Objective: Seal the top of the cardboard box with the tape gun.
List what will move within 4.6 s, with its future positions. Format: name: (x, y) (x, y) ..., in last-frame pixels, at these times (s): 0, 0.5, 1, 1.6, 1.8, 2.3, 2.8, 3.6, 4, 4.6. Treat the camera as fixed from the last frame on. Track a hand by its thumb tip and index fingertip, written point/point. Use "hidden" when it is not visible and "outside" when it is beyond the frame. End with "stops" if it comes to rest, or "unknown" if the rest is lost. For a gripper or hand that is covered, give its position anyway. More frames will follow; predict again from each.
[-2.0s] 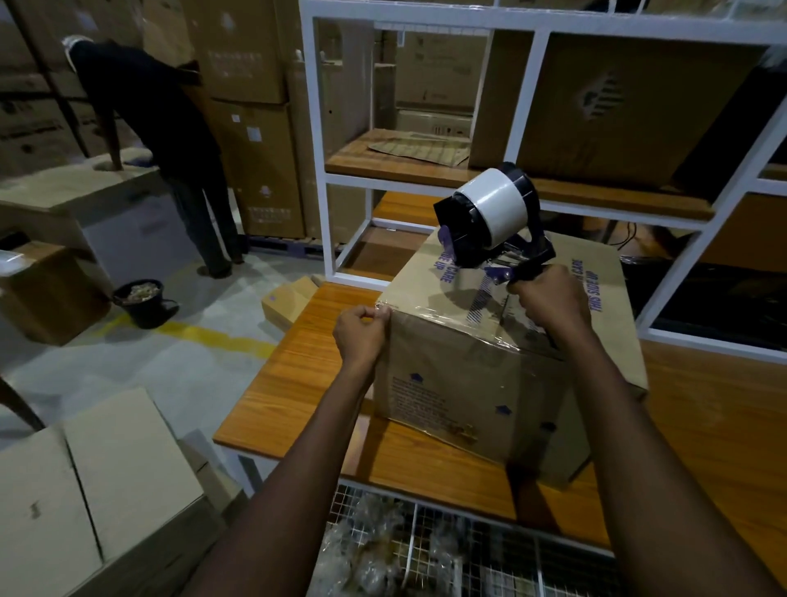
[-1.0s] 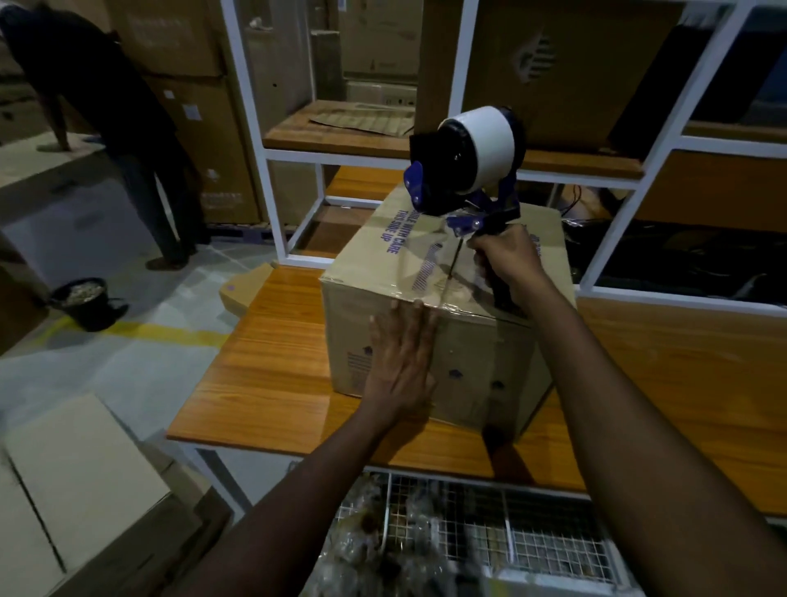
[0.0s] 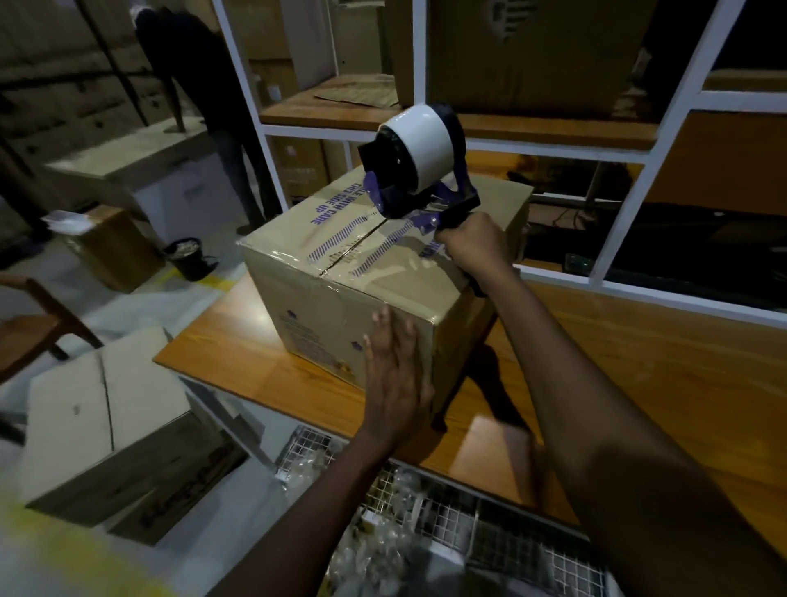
blue and black tape gun: (421, 172) (411, 176) (415, 175) (418, 174) (419, 175) (419, 176) (401, 127) (538, 160) (442, 171) (268, 196)
cardboard box with purple "Handle with care" print: (384, 286) (397, 288) (397, 288) (395, 290) (394, 289) (392, 290) (370, 291) (330, 288) (354, 285) (277, 283)
left hand: (429, 366)/(404, 313) (453, 341)/(418, 329) (431, 326)/(389, 316) (423, 326)/(402, 287) (434, 329)/(401, 294) (447, 335)/(401, 299) (251, 339)/(249, 301) (450, 335)/(424, 303) (341, 343)/(326, 310) (169, 301)/(161, 252)
right hand: (437, 233)/(447, 241) (430, 233)/(451, 244) (434, 237)/(450, 248) (432, 236)/(441, 248) (434, 236)/(444, 246) (434, 238)/(444, 249) (405, 198)/(406, 201) (523, 220)/(526, 235) (435, 231)/(437, 236) (268, 256)/(268, 257)

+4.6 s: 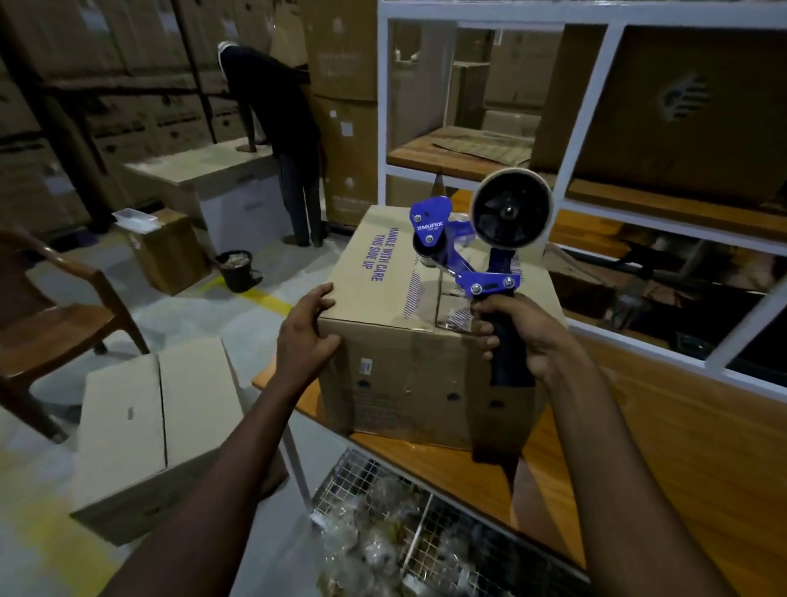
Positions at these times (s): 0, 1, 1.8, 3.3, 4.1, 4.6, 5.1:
blue and black tape gun: (489, 252) (431, 239) (421, 257) (425, 267) (380, 245) (375, 262) (379, 262)
left hand: (336, 336)/(331, 285) (358, 254)/(361, 214) (338, 271)/(316, 266) (302, 271)/(299, 292) (302, 292)/(300, 310) (307, 299)/(312, 320) (314, 338)/(312, 309)
right hand: (470, 311)/(477, 313) (414, 296)/(417, 301) (410, 317)/(410, 317) (423, 325)/(415, 319) (409, 293)/(407, 293) (410, 300)/(411, 297) (414, 301)/(413, 301)

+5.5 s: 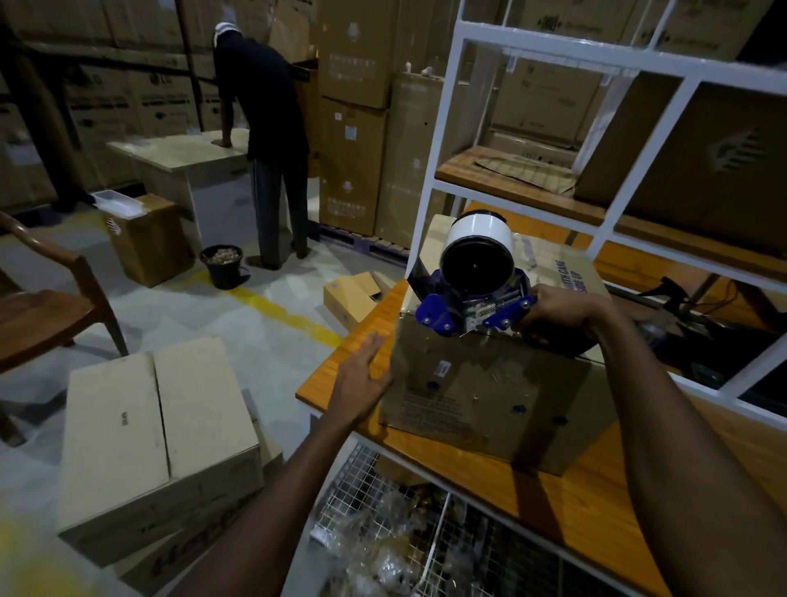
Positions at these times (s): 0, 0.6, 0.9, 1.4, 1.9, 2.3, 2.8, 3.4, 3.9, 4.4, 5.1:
blue and black tape gun: (477, 283) (477, 285) (477, 286) (604, 316) (619, 319) (642, 327) (695, 363) (668, 385) (670, 427) (634, 408) (712, 319)
cardboard box with purple "Handle with care" print: (502, 353) (505, 357) (517, 363) (525, 356) (562, 363) (573, 365) (591, 355) (590, 355) (599, 356) (581, 347) (564, 344)
left hand: (402, 369)/(381, 328) (408, 333)/(405, 310) (410, 327)/(401, 312) (406, 329)/(397, 306) (498, 368)/(501, 320) (505, 361)/(512, 327) (510, 364)/(515, 325) (543, 381)/(562, 341) (546, 381)/(564, 342) (541, 379)/(557, 342) (562, 381)/(564, 339)
right hand: (517, 328)/(517, 329) (519, 328)/(520, 330) (527, 332)/(533, 334) (655, 368)/(659, 368) (661, 369)/(667, 367) (685, 378)/(692, 377) (721, 418)/(720, 407) (675, 434)/(689, 436) (675, 466)/(686, 452) (644, 448)/(637, 419) (677, 375)/(686, 380)

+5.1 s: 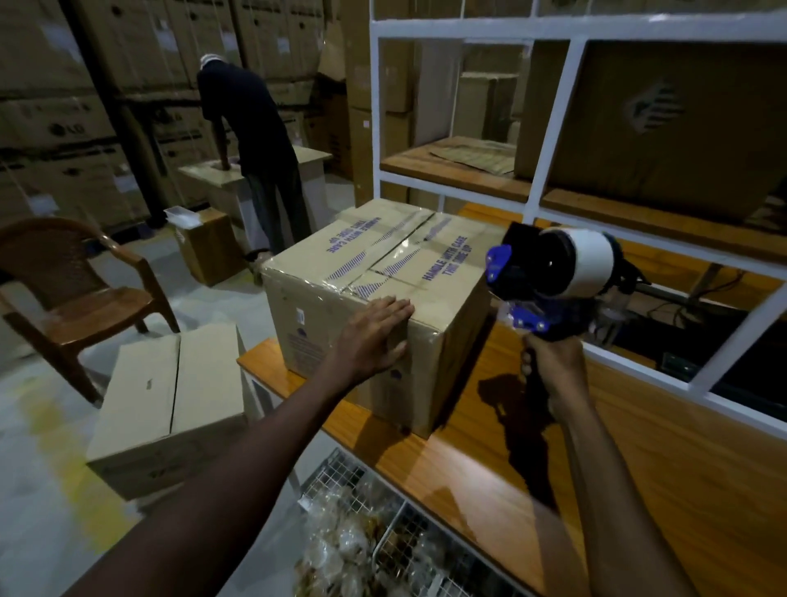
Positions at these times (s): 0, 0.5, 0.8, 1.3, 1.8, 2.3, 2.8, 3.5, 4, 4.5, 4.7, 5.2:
blue and black tape gun: (553, 283) (345, 198) (326, 204) (325, 208) (324, 207) (330, 198) (340, 192) (424, 218) (429, 217) (435, 218) (444, 217) (553, 293)
cardboard box with purple "Handle with care" print: (384, 305) (354, 307) (356, 307) (352, 307) (357, 309) (348, 308) (347, 304) (372, 306) (384, 312) (383, 308) (380, 306) (375, 301)
left hand: (405, 344)/(409, 305) (250, 277)/(252, 265) (250, 276)/(261, 263) (261, 284)/(264, 274) (274, 278)/(272, 292) (305, 284)/(320, 295) (350, 296)/(363, 310) (435, 336)/(434, 347) (437, 339)/(422, 342) (436, 349)/(416, 296) (439, 362)/(419, 307) (450, 337)/(417, 313)
right hand: (522, 341)/(524, 345) (374, 253)/(376, 255) (360, 254)/(364, 255) (360, 257)/(365, 256) (361, 257)/(365, 258) (362, 252)/(367, 255) (367, 251)/(370, 252) (436, 275)/(441, 278) (437, 275)/(442, 284) (441, 274)/(440, 281) (445, 272)/(447, 278) (532, 340)/(533, 348)

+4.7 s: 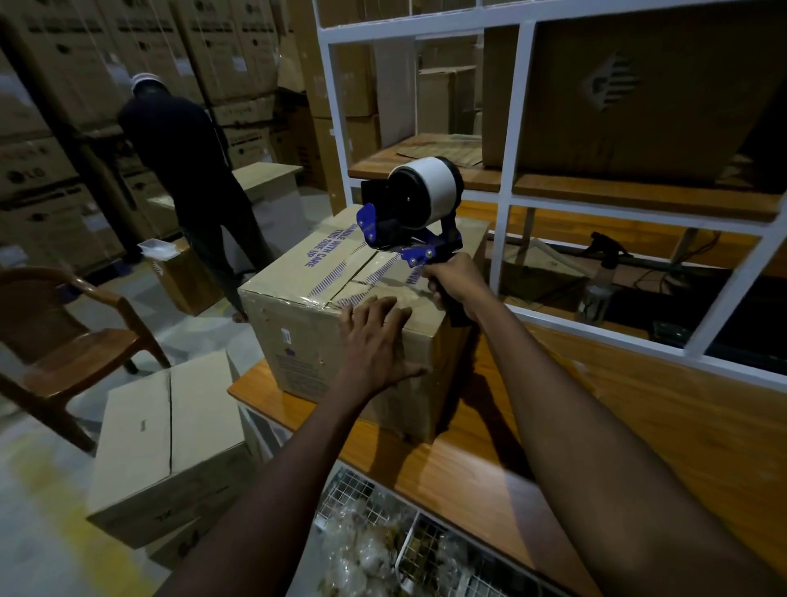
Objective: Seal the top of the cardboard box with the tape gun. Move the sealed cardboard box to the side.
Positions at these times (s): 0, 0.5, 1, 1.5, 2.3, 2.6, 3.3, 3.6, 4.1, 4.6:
blue and black tape gun: (414, 218) (538, 281) (567, 393) (564, 419) stops
cardboard box with purple "Handle with care" print: (363, 318) (355, 313) (346, 307) (330, 302) (311, 305) (313, 302) (306, 303) (305, 305) (314, 300) (352, 291)
left hand: (431, 366)/(403, 312) (438, 339)/(402, 319) (439, 340)/(409, 323) (439, 337)/(423, 309) (312, 307)/(322, 283) (268, 287)/(282, 275) (245, 278)/(262, 270) (247, 287)/(252, 274) (289, 326)/(268, 273) (312, 319)/(283, 257)
right hand: (425, 274)/(427, 279) (522, 330)/(524, 338) (565, 434)/(589, 439) (563, 466)/(592, 469) (327, 288)/(349, 277) (326, 285)/(348, 283) (364, 300)/(395, 293) (393, 327)/(408, 305) (383, 357)/(416, 303) (451, 359)/(502, 315)

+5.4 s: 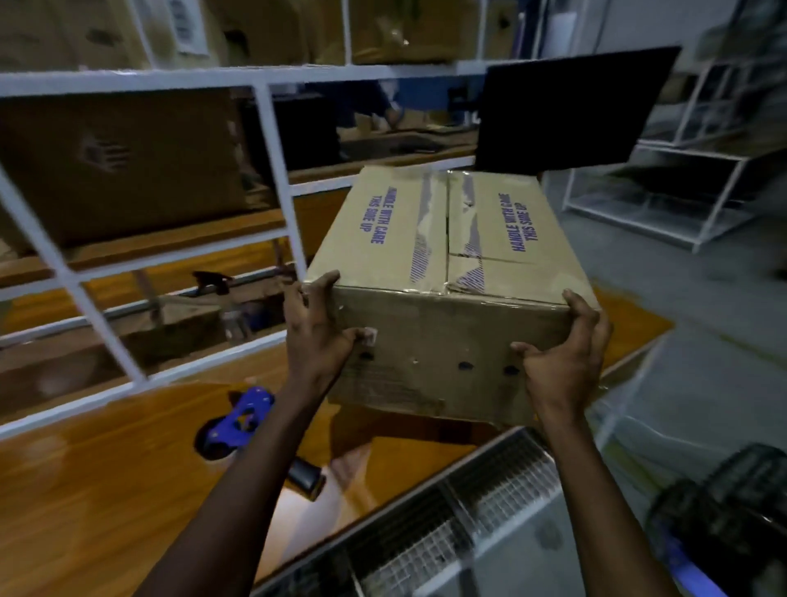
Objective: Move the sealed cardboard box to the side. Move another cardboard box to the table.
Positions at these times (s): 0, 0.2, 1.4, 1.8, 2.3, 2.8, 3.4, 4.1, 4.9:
cardboard box with purple "Handle with care" print: (453, 293) (499, 323) (571, 285) (485, 312) hidden hidden hidden hidden hidden
left hand: (369, 332)/(333, 273) (424, 353)/(401, 302) (508, 335)/(481, 277) (333, 363)/(290, 311) outside unknown
right hand: (515, 343)/(567, 294) (562, 363)/(601, 317) (532, 309)/(578, 276) (341, 349)/(365, 299) outside outside outside unknown

